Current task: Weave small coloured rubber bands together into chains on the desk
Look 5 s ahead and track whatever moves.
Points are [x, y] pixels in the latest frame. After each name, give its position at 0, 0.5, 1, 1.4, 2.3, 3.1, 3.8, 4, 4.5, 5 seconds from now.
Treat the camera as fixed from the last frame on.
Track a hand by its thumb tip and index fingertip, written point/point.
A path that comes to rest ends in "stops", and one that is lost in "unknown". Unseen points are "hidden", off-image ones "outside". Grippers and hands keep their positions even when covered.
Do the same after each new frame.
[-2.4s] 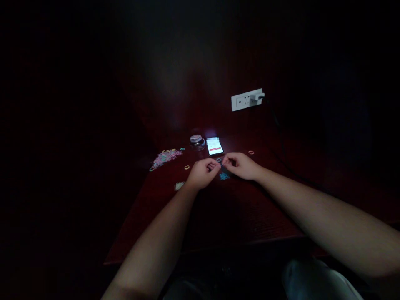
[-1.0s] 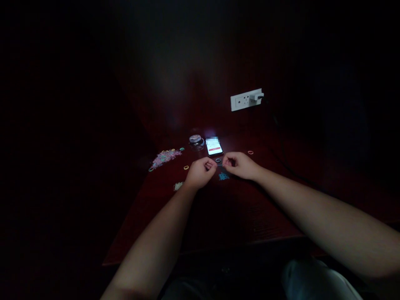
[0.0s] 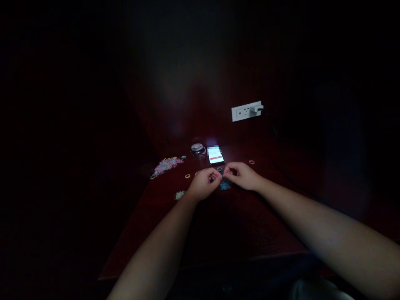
small blue rubber band: [223, 176] [223, 175] [223, 176] [223, 176] [222, 177] [222, 177] [222, 176] [222, 176] [222, 178] [223, 185]
right hand: [224, 176]/[225, 178] [225, 173]/[226, 174] [224, 175]/[226, 177] [224, 175]/[227, 177] [224, 175]/[225, 177] [225, 178]/[224, 180] [225, 174]/[224, 177] [225, 174]/[225, 177] [225, 178]/[226, 180] [225, 184]/[227, 185]

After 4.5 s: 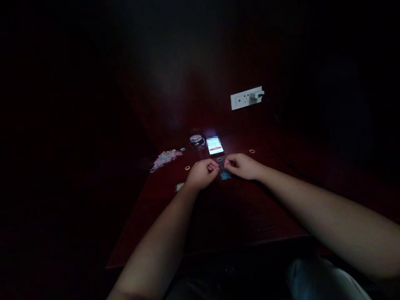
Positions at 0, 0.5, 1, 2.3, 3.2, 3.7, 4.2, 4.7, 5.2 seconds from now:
small blue rubber band: hidden hidden hidden hidden hidden hidden hidden [163, 165] [220, 153]
left hand: [217, 169]/[219, 168] [220, 175]/[223, 174] [221, 177]/[224, 173] [187, 161]/[187, 157] [160, 172]/[160, 167] [163, 171]/[164, 167] [163, 170]/[163, 169] [165, 166]/[164, 165] [218, 153]/[215, 149]
right hand: [225, 167]/[226, 170] [225, 174]/[227, 175] [228, 171]/[226, 172] [226, 167]/[224, 167] [225, 168]/[224, 167] [225, 169]/[224, 167] [225, 169]/[224, 167] [225, 170]/[224, 168] [224, 161]/[222, 158]

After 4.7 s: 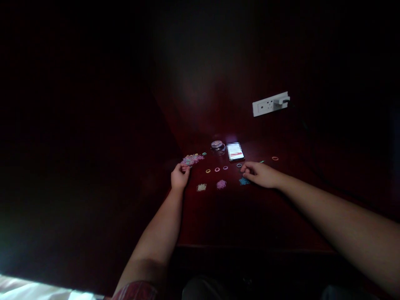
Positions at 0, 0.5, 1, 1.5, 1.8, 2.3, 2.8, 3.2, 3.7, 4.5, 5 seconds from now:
small blue rubber band: [187, 167] [239, 159] [241, 166] stops
left hand: [189, 167]/[188, 167] [237, 159]/[234, 155] [239, 167]/[237, 164] stops
right hand: [244, 175]/[243, 174] [243, 166]/[241, 164] [242, 166]/[244, 167] [243, 167]/[245, 170] [243, 166]/[246, 169] [244, 170]/[244, 170] stops

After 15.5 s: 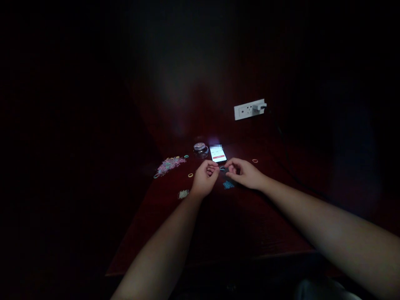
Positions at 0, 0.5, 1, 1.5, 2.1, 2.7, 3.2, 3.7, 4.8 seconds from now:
small blue rubber band: [221, 169] [225, 172] [228, 178] hidden hidden hidden hidden hidden hidden
left hand: [219, 169]/[217, 166] [222, 172]/[220, 169] [225, 182]/[226, 177] [223, 180]/[225, 175] [212, 174]/[216, 170] [164, 182]/[162, 178] [165, 179]/[164, 176] [166, 178]/[165, 175] [221, 167]/[222, 165]
right hand: [227, 174]/[226, 170] [228, 173]/[228, 174] [229, 171]/[229, 172] [229, 173]/[229, 174] [228, 178]/[229, 180] [228, 177]/[229, 180] [228, 178]/[229, 180] [227, 178]/[229, 180] [227, 172]/[226, 166]

